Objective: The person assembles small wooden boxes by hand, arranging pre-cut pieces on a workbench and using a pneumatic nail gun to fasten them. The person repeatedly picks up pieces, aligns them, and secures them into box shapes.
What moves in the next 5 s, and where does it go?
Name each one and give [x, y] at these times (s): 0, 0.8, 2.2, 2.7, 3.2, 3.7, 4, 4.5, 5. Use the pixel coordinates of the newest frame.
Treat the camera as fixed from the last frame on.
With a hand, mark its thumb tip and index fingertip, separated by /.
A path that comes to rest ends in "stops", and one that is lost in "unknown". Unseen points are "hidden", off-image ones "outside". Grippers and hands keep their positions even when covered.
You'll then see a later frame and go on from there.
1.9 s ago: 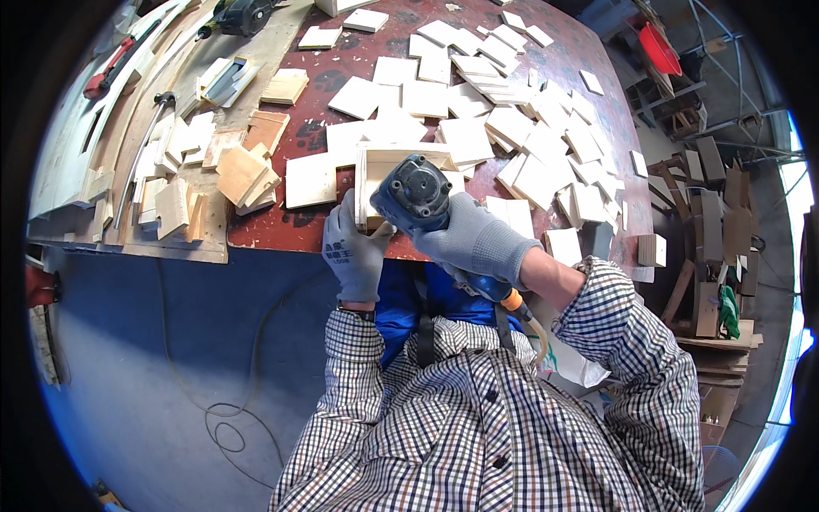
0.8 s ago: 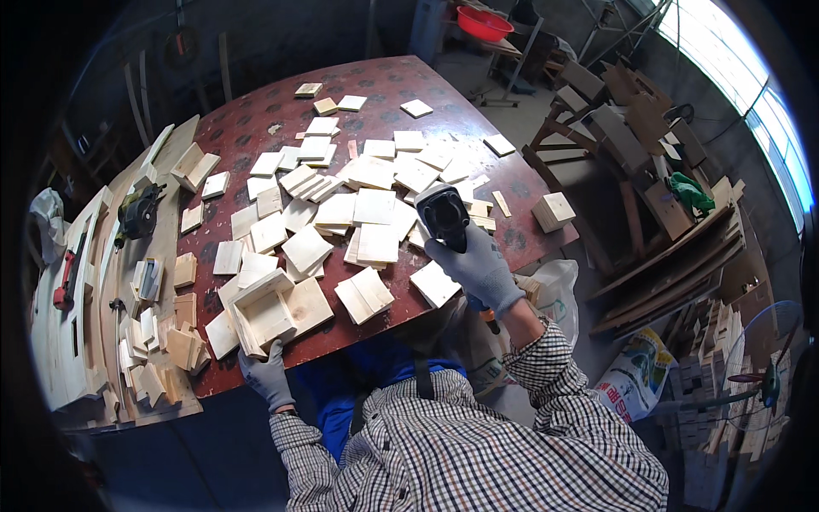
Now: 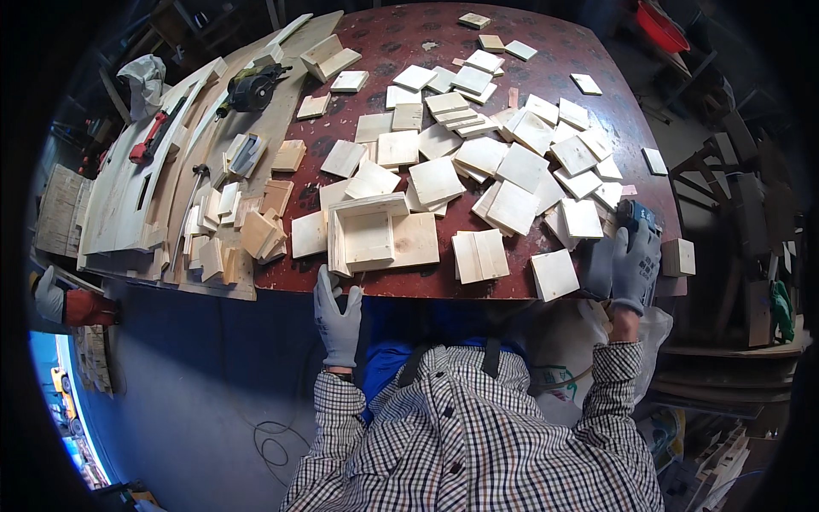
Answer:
square wooden piece: [486, 255] [486, 255] [486, 255] [486, 255] [486, 255] [486, 255] [486, 255] [471, 255] [412, 248]
left hand: [355, 287]/[322, 264] [343, 274]/[326, 247] [340, 279]/[322, 254] [424, 314]/[395, 286] [417, 311]/[379, 305] [357, 278]/[313, 259] [362, 270]/[336, 250] [368, 272]/[347, 257] [368, 272]/[345, 250]
right hand: [619, 237]/[640, 224] [375, 259]/[391, 234] [379, 259]/[395, 240] [388, 287]/[390, 244] [376, 296]/[381, 268] [453, 271]/[454, 210] [494, 280]/[476, 221] [497, 274]/[478, 217] [441, 292]/[422, 206]

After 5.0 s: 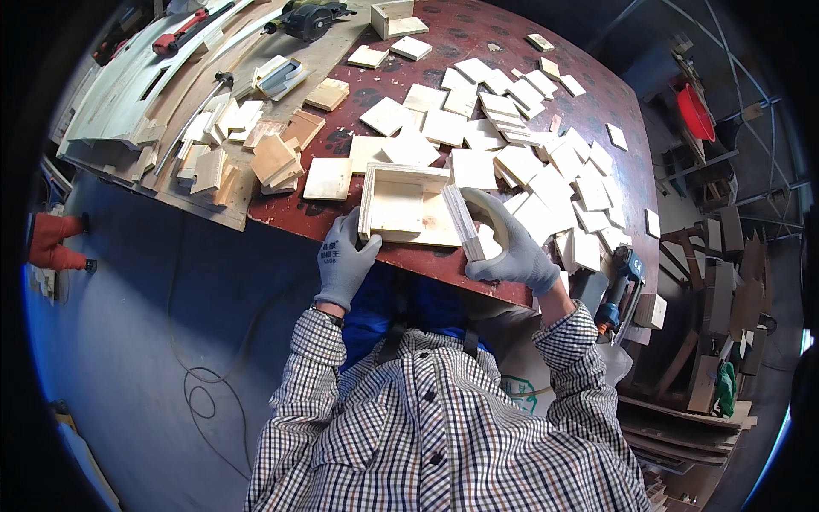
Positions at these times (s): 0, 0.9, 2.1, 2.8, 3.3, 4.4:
square wooden piece: [466, 224] [423, 202] [442, 204] [425, 199] [448, 204] [414, 201]
left hand: [376, 237]/[359, 208] [374, 238]/[360, 206] [379, 228]/[355, 203] [385, 226]/[354, 199] [387, 230]/[388, 193] [389, 228]/[387, 205]
right hand: [466, 276]/[465, 189] [400, 231]/[419, 177] [415, 235]/[443, 193] [408, 235]/[410, 199] [416, 232]/[433, 190] [615, 282]/[626, 284]

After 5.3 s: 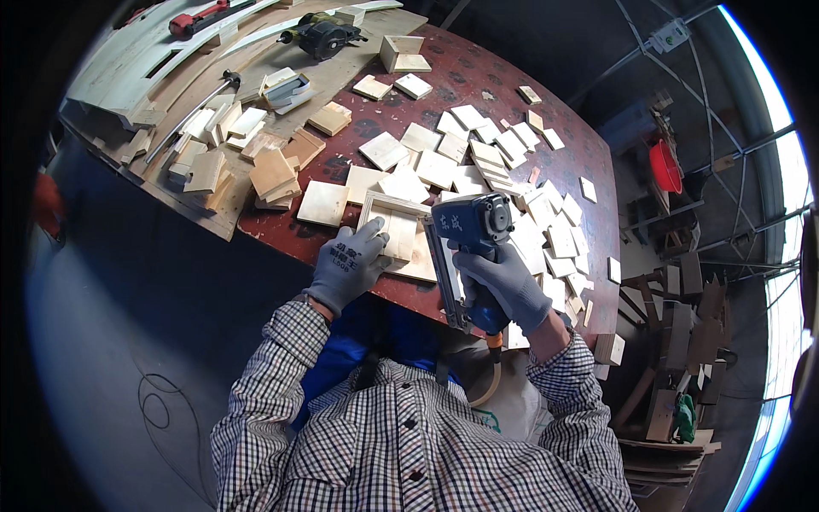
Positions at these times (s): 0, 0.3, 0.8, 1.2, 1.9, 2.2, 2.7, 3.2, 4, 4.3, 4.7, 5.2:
dark blue pneumatic nail gun: [473, 250] [450, 244] [455, 247] [451, 244] [426, 250] [421, 253] [425, 267] [591, 340] [580, 331] [586, 333] stops
partly assembled wooden box: [392, 228] [388, 227] [388, 230] [386, 229] [379, 220] [376, 223] [377, 217] [375, 222] [367, 222] [370, 223] [376, 226] [380, 230]
square wooden piece: [401, 236] [398, 237] [400, 244] [397, 243] hidden hidden hidden [379, 229] [372, 229] [378, 231] [386, 232] [391, 234]
square wooden piece: [475, 291] [475, 291] [475, 291] [475, 291] [475, 291] [475, 291] [475, 291] [475, 291] [475, 291] [475, 291] [469, 287] [443, 256]
left hand: [384, 263]/[383, 242] [383, 261]/[386, 242] [385, 266]/[385, 247] [381, 263]/[383, 238] [380, 254]/[356, 209] [382, 256]/[356, 213] [375, 252]/[351, 209] [363, 251]/[337, 205] [355, 250]/[328, 206] [361, 253]/[333, 208] [366, 255]/[336, 209] [371, 258]/[341, 214]
right hand: [460, 261]/[460, 267] [443, 253]/[443, 257] [443, 259]/[445, 261] [440, 256]/[441, 259] [414, 266]/[413, 267] [407, 269]/[408, 267] [409, 284]/[408, 283] [582, 341]/[598, 330] [567, 332]/[587, 331] [574, 337]/[595, 336] [438, 295]/[485, 277] [414, 274]/[461, 242]

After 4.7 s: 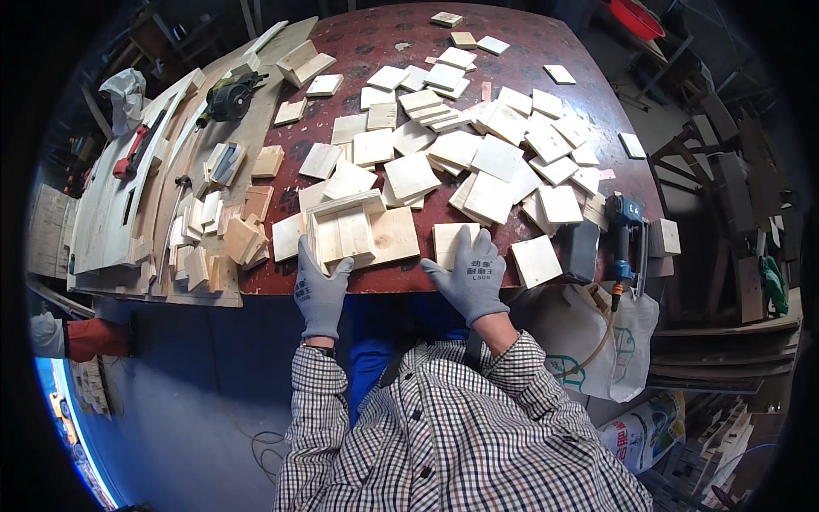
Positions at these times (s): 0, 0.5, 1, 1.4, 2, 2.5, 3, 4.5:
square wooden piece: [454, 243] [395, 233] [344, 236] [342, 232] stops
left hand: [347, 261]/[301, 238] [353, 262]/[308, 239] [357, 269]/[311, 233] [338, 259]/[321, 231] [353, 269]/[322, 234] [344, 265]/[325, 232] [333, 269]/[313, 236] [344, 258]/[324, 228]
right hand: [433, 263]/[473, 223] [387, 260]/[416, 207] [366, 263]/[377, 219] [371, 258]/[373, 215] [367, 264]/[380, 219] [361, 265]/[369, 227] [356, 268]/[354, 226] [606, 226]/[619, 222]

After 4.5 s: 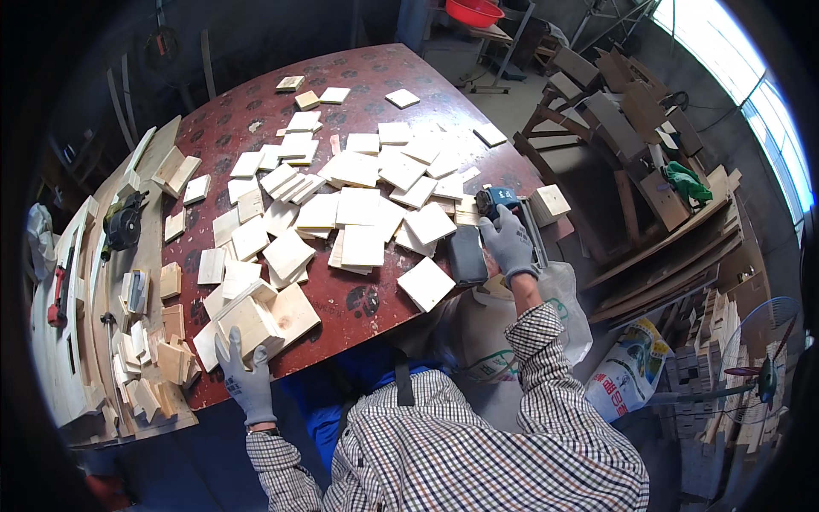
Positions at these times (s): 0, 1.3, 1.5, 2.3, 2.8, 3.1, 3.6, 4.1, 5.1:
dark blue pneumatic nail gun: [505, 220] [446, 264] [319, 292] [268, 302] [265, 301] [262, 305] [258, 331] [258, 335] [504, 213]
partly assembled wooden box: [248, 325] [245, 325] [238, 328] [238, 331] [239, 332] [237, 331] [233, 333] [230, 330] [245, 333]
square wooden piece: [246, 328] [243, 328] [238, 329] [239, 332] [239, 334] [237, 334] [232, 335] [227, 335] [241, 331]
left hand: [262, 347]/[235, 326] [262, 346]/[233, 327] [273, 339]/[242, 321] [278, 340]/[245, 319] [281, 340]/[228, 335] [276, 337]/[227, 332] [277, 336]/[227, 333] [272, 340]/[226, 336] [270, 389]/[251, 379]
right hand: [484, 223]/[498, 213] [441, 297]/[437, 271] [335, 308]/[332, 295] [279, 312]/[287, 303] [282, 310]/[288, 305] [273, 315]/[284, 308] [269, 343]/[273, 334] [271, 354]/[284, 346] [508, 222]/[519, 201]

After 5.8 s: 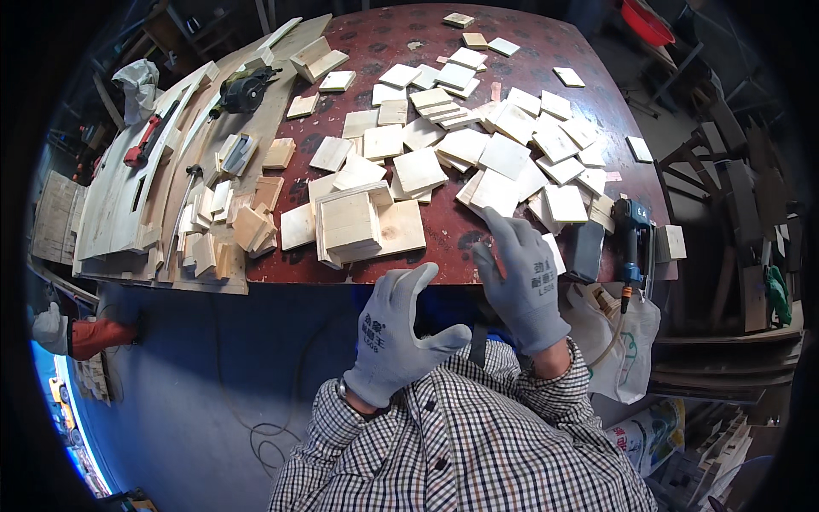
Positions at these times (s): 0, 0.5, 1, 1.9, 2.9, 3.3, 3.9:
bright blue pneumatic nail gun: hidden hidden hidden [84, 441] [84, 441] [84, 441] [151, 418]
air hose with orange coupler: hidden hidden hidden hidden hidden [78, 349] [140, 429]
left hand: [468, 327]/[427, 268] [417, 306]/[392, 279] [399, 295]/[382, 302] [424, 291]/[383, 268] [133, 326]/[101, 320] [84, 357]/[79, 347] [135, 431]/[117, 416]
right hand: [481, 251]/[493, 209] [379, 278]/[379, 235] [382, 291]/[380, 264] [392, 268]/[388, 242] [302, 352]/[286, 329] [221, 424]/[190, 360] [212, 380]/[209, 365]

